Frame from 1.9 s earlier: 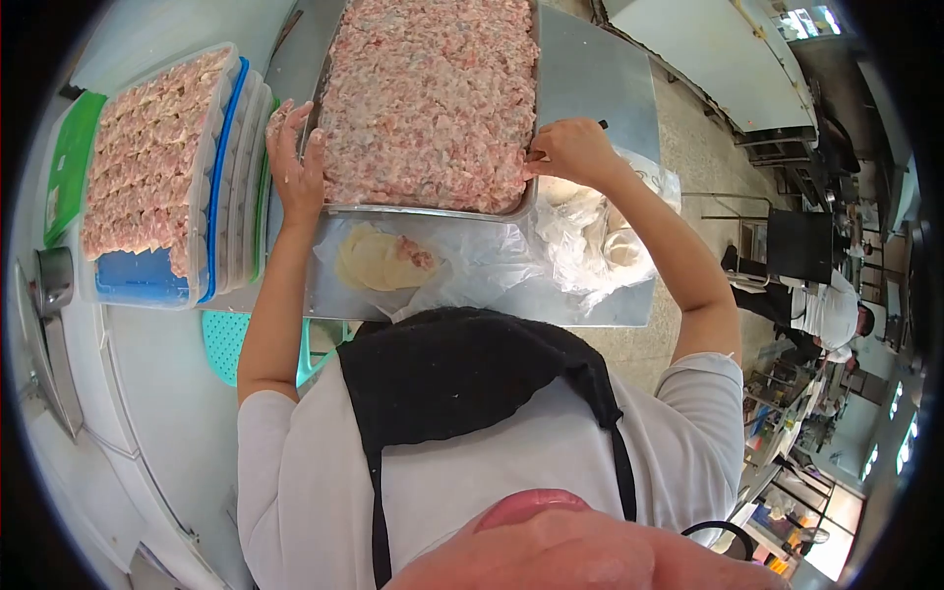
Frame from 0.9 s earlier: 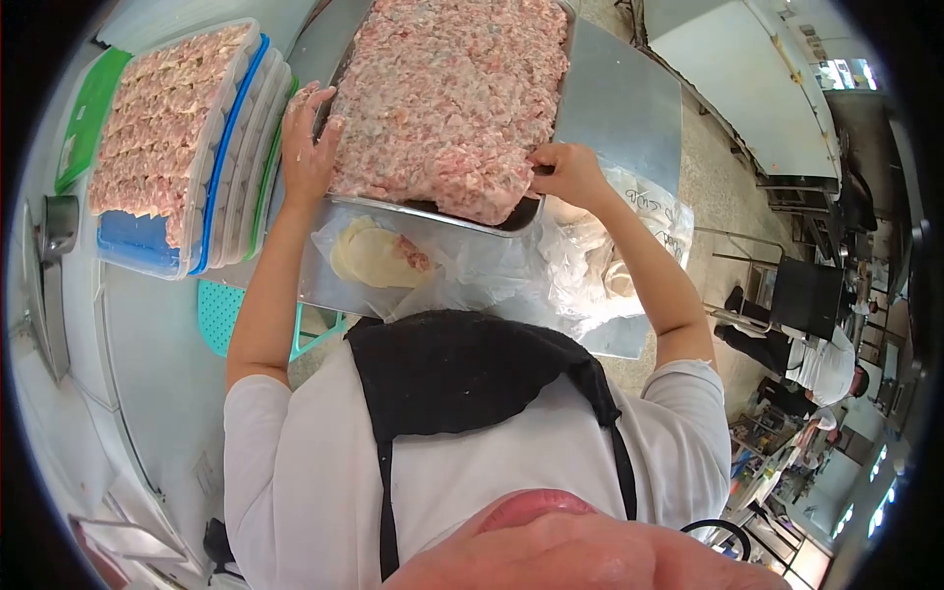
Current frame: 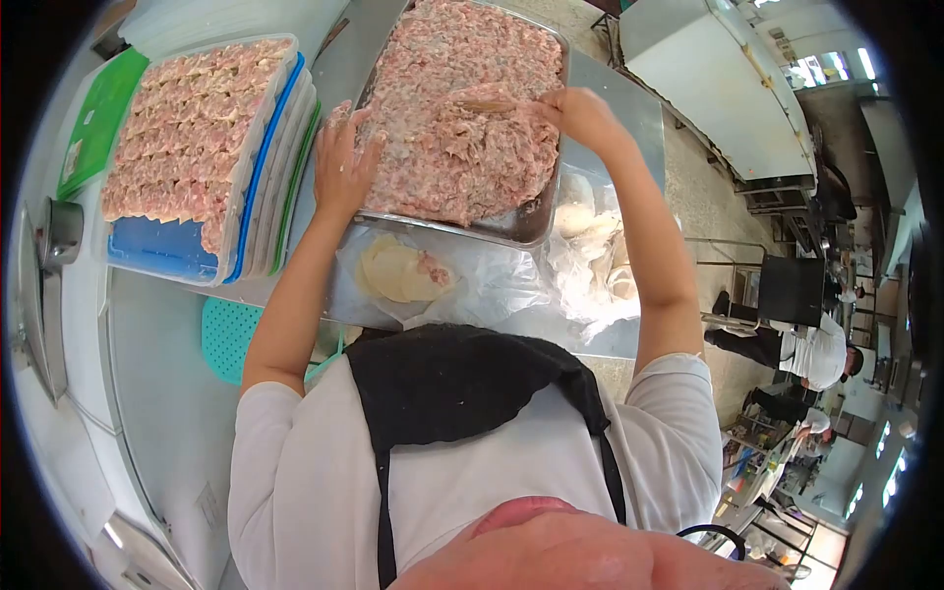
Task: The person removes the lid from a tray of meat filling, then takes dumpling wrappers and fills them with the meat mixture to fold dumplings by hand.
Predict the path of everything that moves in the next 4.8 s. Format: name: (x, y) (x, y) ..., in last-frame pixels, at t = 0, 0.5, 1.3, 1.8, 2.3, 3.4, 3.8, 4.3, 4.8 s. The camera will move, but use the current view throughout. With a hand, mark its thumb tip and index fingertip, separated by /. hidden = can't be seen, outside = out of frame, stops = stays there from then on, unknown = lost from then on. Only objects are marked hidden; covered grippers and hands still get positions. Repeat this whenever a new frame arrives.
wooden-handled filling spatula: (513, 105) (498, 129) (491, 206) (489, 199) (491, 174) (507, 66) (457, 132) (536, 211) hidden
minced meat filling: (463, 115) (456, 112) (453, 122) (454, 110) (451, 104) (443, 114) (446, 115) (450, 117) (448, 105)
left hand: (380, 135)/(365, 107) (377, 132)/(364, 102) (341, 132)/(341, 124) stops
right hand: (531, 104)/(546, 113) (526, 126)/(542, 134) (477, 205)/(492, 203) (474, 203)/(484, 203) (480, 168)/(496, 166) (543, 65)/(558, 71) (484, 129)/(502, 131) (537, 207)/(542, 209) (434, 209)/(450, 206)

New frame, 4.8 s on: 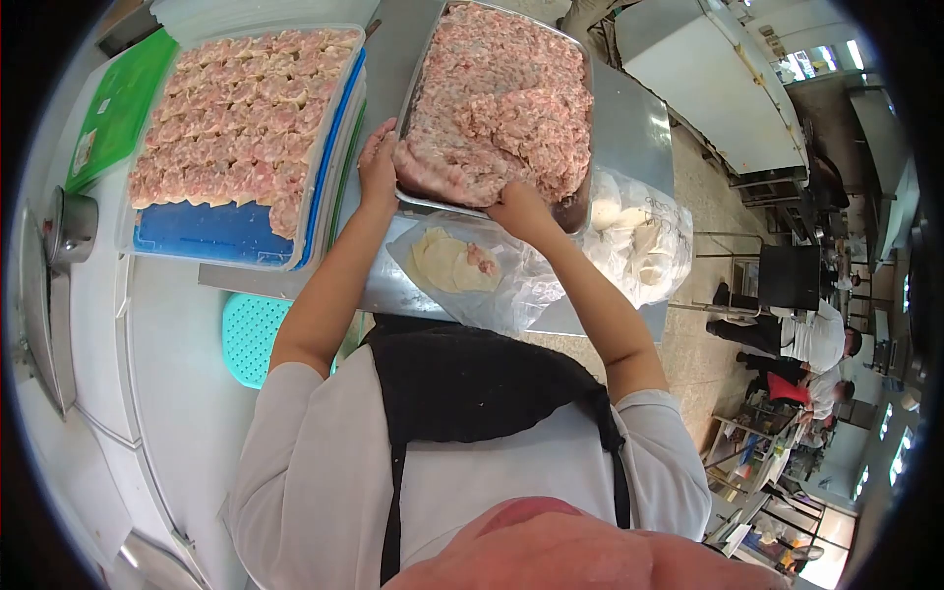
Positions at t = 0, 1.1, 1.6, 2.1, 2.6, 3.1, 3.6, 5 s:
wooden-handled filling spatula: hidden (552, 103) (549, 174) (543, 135) (481, 142) (592, 114) (592, 145) (563, 203)
minced meat filling: (497, 106) (507, 110) (508, 109) (507, 111) (504, 108) (514, 113) (515, 115) (501, 99)
left hand: (392, 129)/(397, 116) (455, 97)/(456, 76) (441, 131)/(439, 106) (456, 117)/(448, 97) (430, 140)/(427, 117) (476, 125)/(474, 104) (520, 128)/(523, 95) (441, 254)/(440, 222)
right hand: (487, 202)/(500, 200) (547, 97)/(557, 96) (545, 181)/(559, 177) (556, 138)/(563, 141) (513, 138)/(519, 134) (619, 121)/(621, 122) (612, 146)/(621, 148) (616, 235)/(618, 213)

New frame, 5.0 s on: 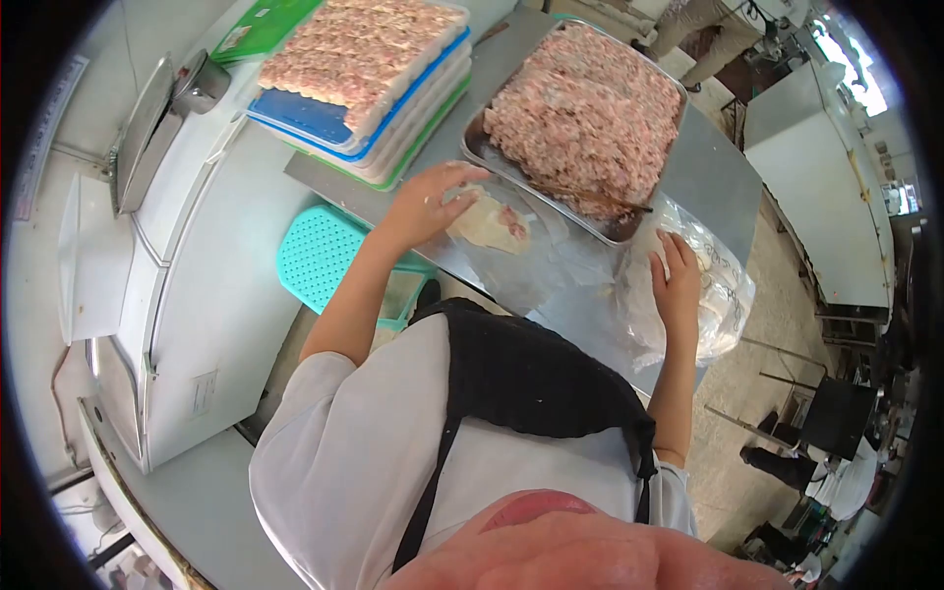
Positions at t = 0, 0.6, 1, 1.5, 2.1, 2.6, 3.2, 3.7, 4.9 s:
small lidded steel mug: (201, 84) (201, 84) (201, 84) (201, 81) (208, 73) (205, 25) (204, 21) (213, 35) (194, 42)
left hand: (468, 189)/(476, 162) (148, 128)/(142, 123) (180, 111)/(187, 108) (214, 72)/(216, 70) (201, 71)/(208, 71) (184, 37)/(189, 37) (185, 31)/(194, 33) (203, 36)/(205, 31) (151, 152)/(140, 155)
right hand: (655, 251)/(661, 227) (551, 165)/(560, 141) (491, 134)/(496, 105) (481, 136)/(488, 114) (530, 149)/(540, 128) (522, 128)/(529, 107) (488, 110)/(499, 92) (482, 129)/(492, 111) (505, 146)/(511, 125)

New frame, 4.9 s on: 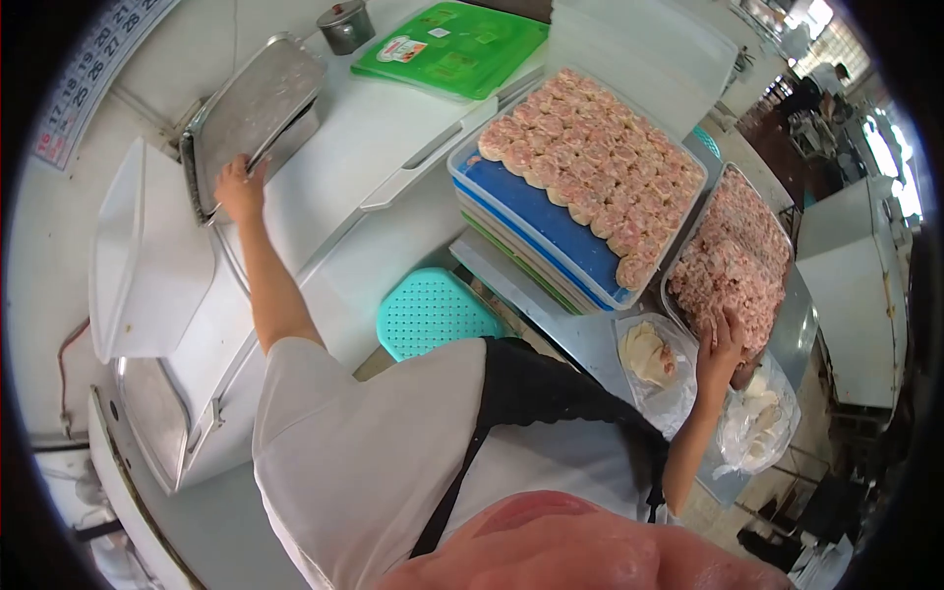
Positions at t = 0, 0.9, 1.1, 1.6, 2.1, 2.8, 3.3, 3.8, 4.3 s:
dull flat steel tray lid: (254, 121) (240, 145) (239, 149) (224, 205) (224, 205) (224, 205) (224, 205) hidden hidden
deep rectangular steel pan: (280, 147) (283, 170) (284, 169) (276, 177) stops
shiny flat steel tray lid: (150, 416) (150, 416) (150, 416) (150, 416) (175, 431) hidden (224, 44) (247, 140) (244, 136)
left hand: (265, 158)/(247, 155) (249, 190)/(255, 169) (255, 186)/(259, 165) (153, 349)/(143, 366) (217, 435)/(209, 433) unknown
right hand: (710, 322)/(719, 305) (675, 303)/(680, 288) (685, 311)/(690, 295) (717, 313)/(722, 296) (725, 334)/(728, 314) (702, 335)/(703, 318) (718, 366)/(724, 354) (709, 359)/(714, 349) (706, 339)/(710, 327)

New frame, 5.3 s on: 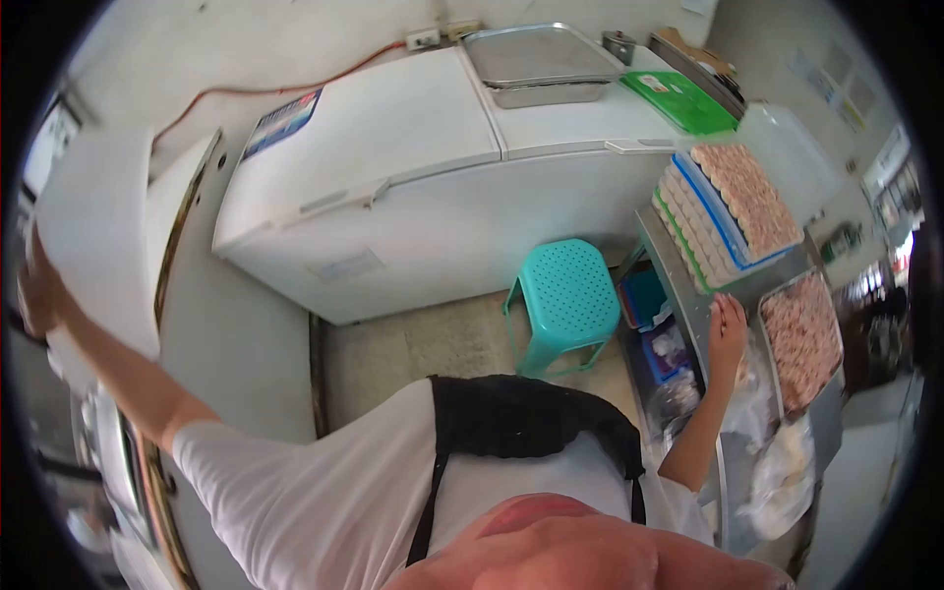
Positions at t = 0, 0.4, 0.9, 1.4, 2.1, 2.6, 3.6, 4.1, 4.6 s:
deep rectangular steel pan: (549, 93) (549, 93) (549, 93) (549, 93) (549, 93) (540, 91) (581, 97) stops
shiny flat steel tray lid: (540, 55) (540, 55) (540, 55) (540, 55) (540, 55) (540, 58) (579, 65) stops
white plastic tub: (100, 236) (103, 292) (103, 292) hidden hidden hidden hidden hidden hidden
right hand: (716, 302)/(717, 292) (598, 276)/(602, 266) (647, 356)/(654, 347) (708, 467)/(718, 460) (749, 451)/(755, 446) (803, 388)/(808, 384) (775, 439)/(777, 437) (787, 424)/(788, 420) (775, 333)/(780, 318)

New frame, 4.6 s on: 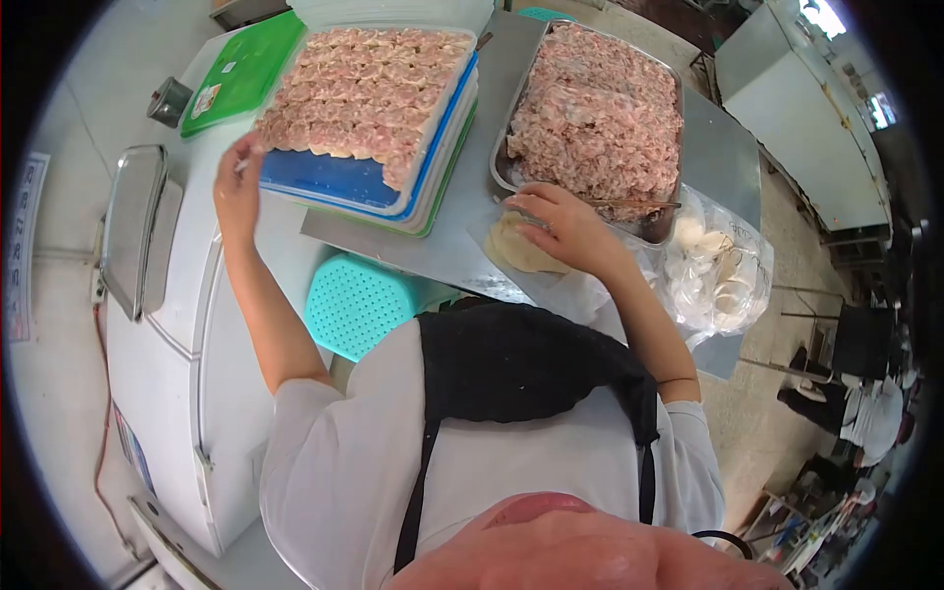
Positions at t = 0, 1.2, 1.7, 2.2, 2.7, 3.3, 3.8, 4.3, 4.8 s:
yellow dumpling wrapper: (522, 246) (522, 246) (522, 246) (522, 246) (522, 246) (522, 246) (522, 246) (522, 246) (547, 259)
left hand: (260, 146)/(255, 133) (397, 178)/(388, 107) (368, 176)/(377, 110) (335, 161)/(348, 100) (244, 147)/(233, 115) (234, 145)/(232, 139) (576, 178)/(589, 164) (561, 246)/(556, 222) (562, 261)/(562, 250)
right hand: (530, 226)/(520, 197) (652, 267)/(653, 263) (614, 254)/(616, 251) (628, 270)/(631, 267) (614, 268)/(618, 265) (599, 259)/(603, 255) (653, 290)/(654, 286) (615, 290)/(609, 276) (676, 213)/(673, 204)

